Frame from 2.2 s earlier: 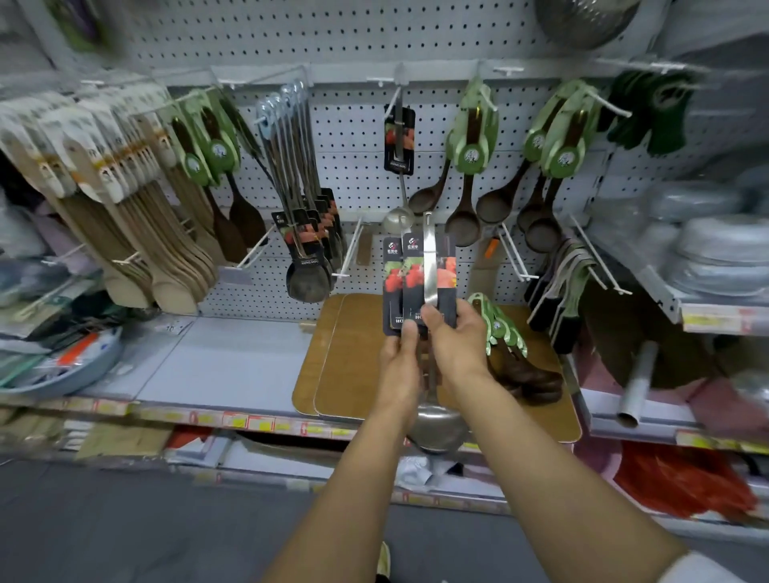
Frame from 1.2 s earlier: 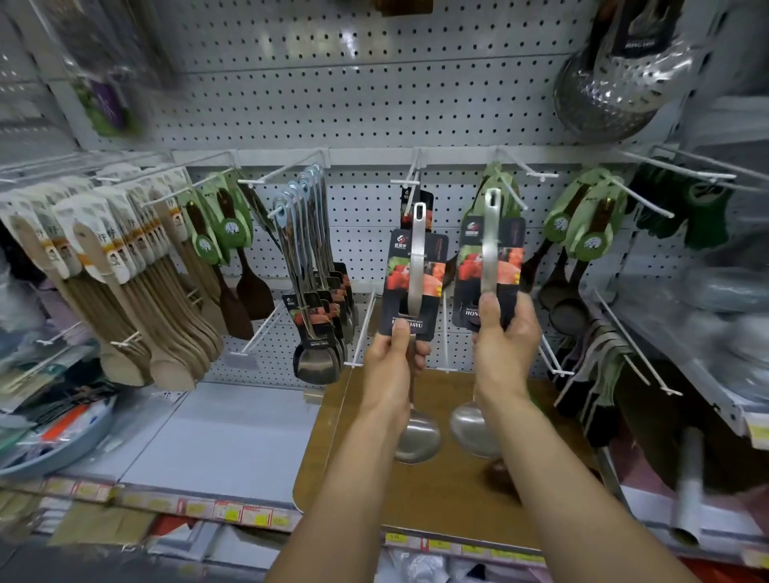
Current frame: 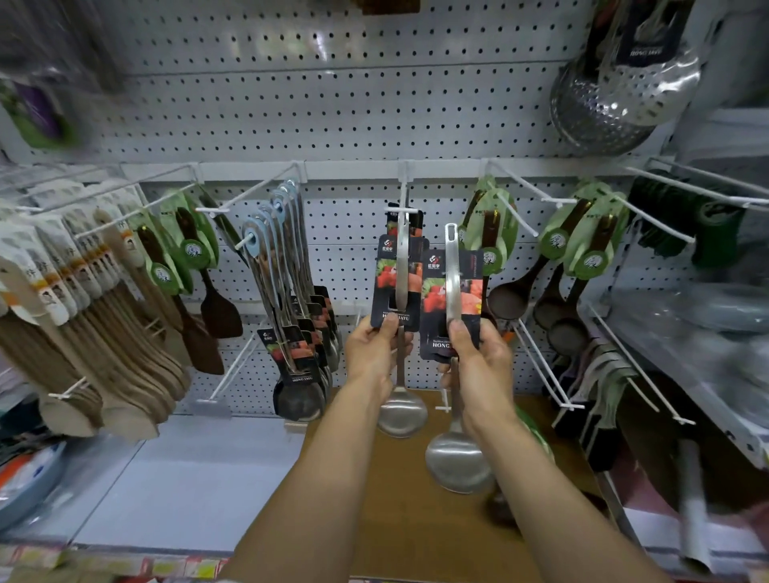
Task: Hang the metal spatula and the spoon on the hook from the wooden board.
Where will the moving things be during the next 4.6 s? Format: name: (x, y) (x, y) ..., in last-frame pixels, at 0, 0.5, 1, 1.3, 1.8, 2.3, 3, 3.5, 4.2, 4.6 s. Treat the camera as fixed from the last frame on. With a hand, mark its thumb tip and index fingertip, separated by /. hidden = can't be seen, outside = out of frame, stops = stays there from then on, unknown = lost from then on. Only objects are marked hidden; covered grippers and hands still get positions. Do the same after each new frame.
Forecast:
steel ladle with black card: (401, 315) (401, 297) (397, 278) stops
steel ladle with black card: (455, 349) (441, 335) (424, 342) (417, 352) (407, 326) (406, 300) (397, 294) stops
wooden ladle with green card: hidden hidden hidden hidden hidden hidden hidden (515, 455) (501, 459) (502, 472)
wooden ladle with green card: hidden hidden hidden hidden hidden hidden hidden (546, 456) (528, 458) (538, 458)
left hand: (396, 320)/(399, 318) (393, 295)/(394, 295) (356, 301)/(348, 293) (347, 305)/(341, 294) (345, 316)/(345, 306) (355, 323)/(356, 314) (388, 396)/(401, 391) (485, 490)/(497, 490) (506, 469)/(503, 475) (512, 487)/(513, 489)
right hand: (453, 320)/(446, 322) (438, 309)/(431, 308) (419, 326)/(413, 322) (412, 333)/(405, 330) (405, 305)/(398, 307) (403, 286)/(399, 292) (459, 366)/(448, 386) (560, 470)/(555, 480) (524, 451)/(532, 453) (530, 458)/(530, 464)

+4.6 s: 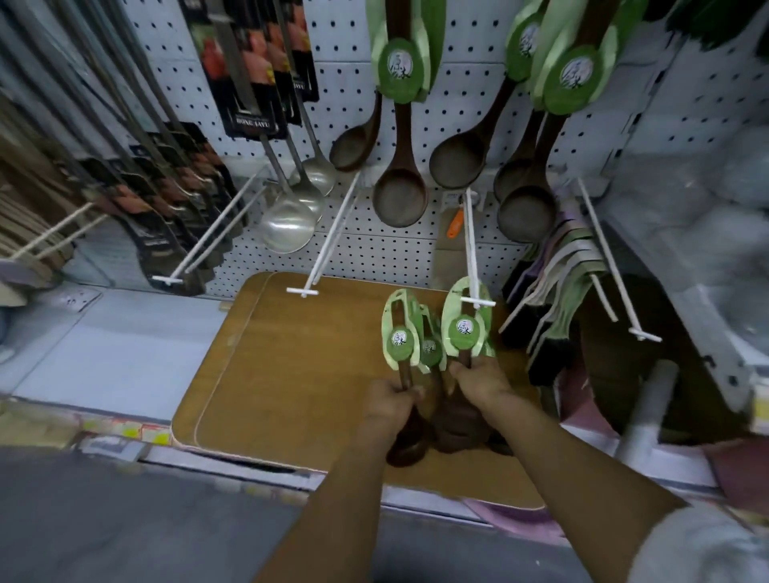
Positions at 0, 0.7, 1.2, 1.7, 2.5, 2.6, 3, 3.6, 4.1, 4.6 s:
wooden ladle with green card: (405, 375) (326, 534) (356, 418) (372, 243) (392, 204) (397, 195) (400, 167) (401, 133) (401, 116) (401, 116)
wooden ladle with green card: (464, 364) (402, 504) (535, 397) (586, 275) (596, 243) (596, 233) (578, 174) (559, 139) (553, 123) (553, 123)
left hand: (422, 392)/(418, 395) (339, 542)/(352, 537) (352, 424)/(381, 457) (367, 235)/(401, 239) (388, 191)/(418, 198) (394, 182)/(419, 186) (400, 152)/(416, 147) (409, 129)/(427, 128) (406, 163)/(397, 158) (404, 341)/(421, 340)
right hand: (452, 363)/(454, 370) (388, 515)/(374, 541) (543, 415)/(494, 451) (612, 272)/(550, 320) (624, 227)/(568, 275) (624, 217)/(570, 263) (594, 162)/(556, 199) (567, 127)/(546, 152) (576, 164)/(564, 161) (498, 345)/(486, 369)

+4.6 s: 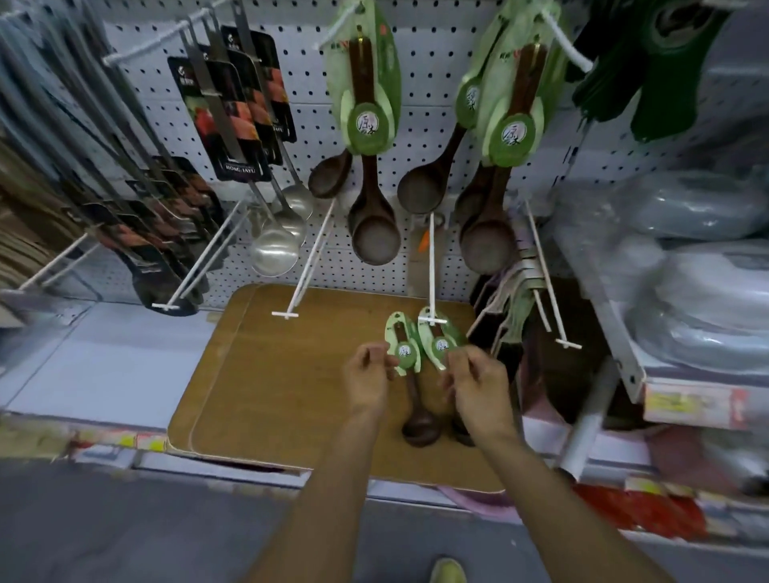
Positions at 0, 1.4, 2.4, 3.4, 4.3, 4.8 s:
wooden ladle with green card: (411, 379) (395, 387) (332, 420) (352, 269) (355, 268) (359, 261)
wooden ladle with green card: (451, 373) (445, 383) (418, 460) (513, 312) (537, 306) (536, 295)
left hand: (377, 350)/(392, 350) (411, 393)/(403, 408) (328, 426)/(349, 441) (343, 277)/(375, 290) (345, 282)/(377, 295) (350, 271)/(380, 286)
right hand: (455, 353)/(444, 375) (435, 389)/(441, 388) (417, 467)/(400, 496) (521, 315)/(485, 338) (549, 303)/(513, 327) (542, 293)/(509, 316)

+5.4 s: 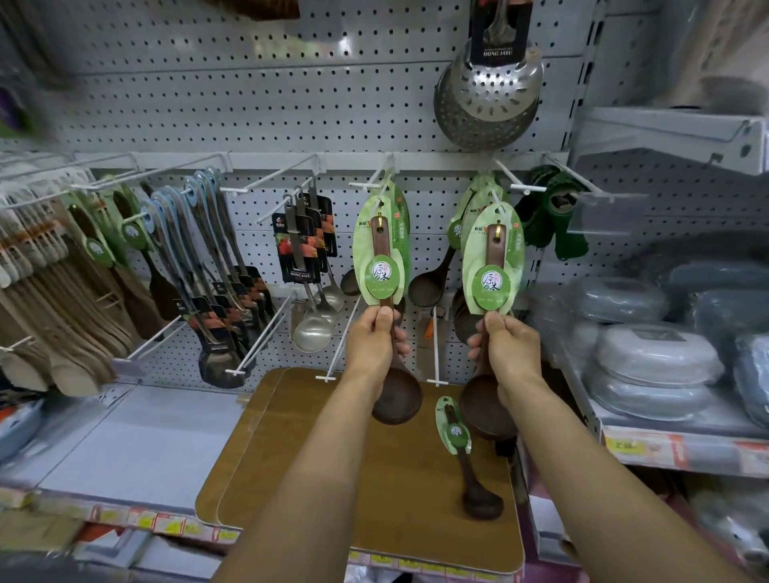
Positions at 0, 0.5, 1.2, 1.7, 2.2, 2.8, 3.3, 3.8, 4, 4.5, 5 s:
wooden ladle with green card: (386, 308) (387, 288) (386, 270) stops
wooden ladle with green card: (490, 320) (485, 300) (479, 284) (479, 284) (479, 284) (479, 284) (479, 284) (479, 284) (479, 284) hidden hidden
wooden ladle with green card: (463, 458) (463, 458) (463, 458) (463, 458) (464, 457) (457, 480) (444, 533) (480, 439) (487, 396) (497, 342) (489, 318)
left hand: (384, 310)/(401, 319) (385, 286)/(398, 294) (387, 311)/(385, 305) (422, 445)/(430, 444) (473, 500)/(471, 507) (426, 557)/(435, 533) (403, 538)/(407, 534) (400, 414)/(407, 404) (423, 374)/(427, 361) (435, 310)/(435, 297) (471, 256)/(468, 243)
right hand: (491, 315)/(476, 328) (487, 296)/(476, 306) (483, 321)/(476, 319) (470, 464)/(465, 478) (491, 495)/(487, 499) (451, 477)/(449, 483) (443, 534)/(431, 538) (480, 433)/(462, 446) (489, 391)/(472, 403) (499, 335)/(483, 348) (485, 322)/(472, 335)

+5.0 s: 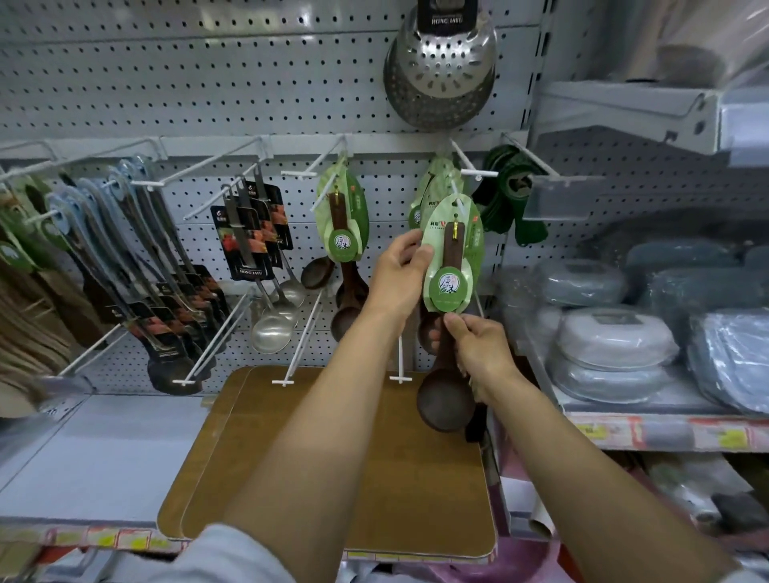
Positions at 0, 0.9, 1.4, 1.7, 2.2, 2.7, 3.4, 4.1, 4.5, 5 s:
wooden ladle with green card: (448, 313) (456, 278) (451, 265) (442, 261) stops
wooden ladle with green card: (417, 219) (417, 219) (417, 219) (417, 219) (417, 219) (417, 219) (417, 219) (417, 240) (426, 226) (419, 187)
left hand: (427, 247)/(424, 233) (410, 223)/(425, 215) (439, 207)/(443, 198) (441, 209)/(444, 198) (407, 191)/(415, 179) (429, 227)/(441, 217) (405, 204)/(418, 205) (420, 273)/(418, 276) (431, 260)/(431, 266) (429, 202)/(414, 185)
right hand: (446, 315)/(433, 329) (474, 217)/(466, 210) (468, 212)/(459, 208) (484, 195)/(470, 191) (476, 201)/(466, 186) (476, 205)/(467, 201) (474, 211)/(465, 207) (472, 206)/(462, 202) (475, 207)/(464, 208) (477, 211)/(463, 209)

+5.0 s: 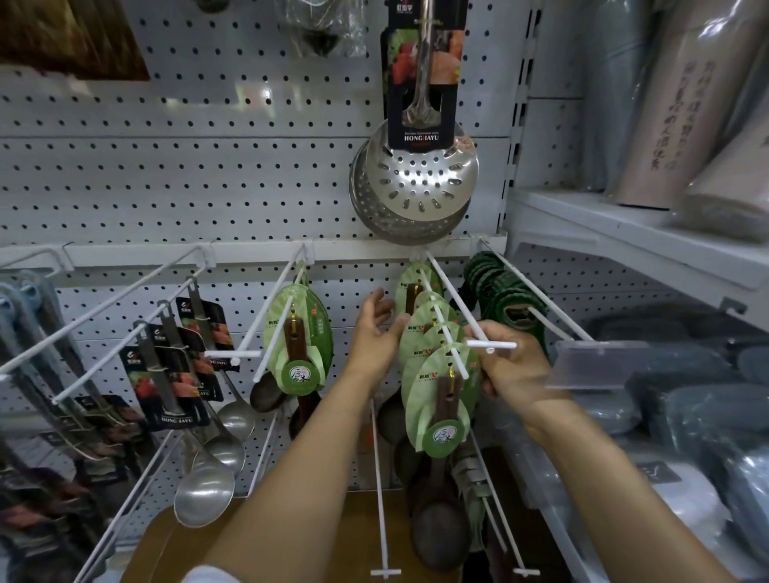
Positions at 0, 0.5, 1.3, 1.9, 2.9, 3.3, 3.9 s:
wooden ladle with green card: (442, 457) (442, 457) (442, 457) (453, 489) (442, 461) stops
left hand: (407, 315)/(386, 292) (412, 330)/(414, 320) (420, 335)/(430, 330) (420, 350)/(436, 345) (410, 283)/(408, 273) (415, 286)/(417, 286) (430, 335)/(441, 321)
right hand: (470, 344)/(453, 342) (472, 344)/(457, 340) (472, 350)/(460, 354) (476, 358)/(464, 359) (475, 355)/(465, 353) stops

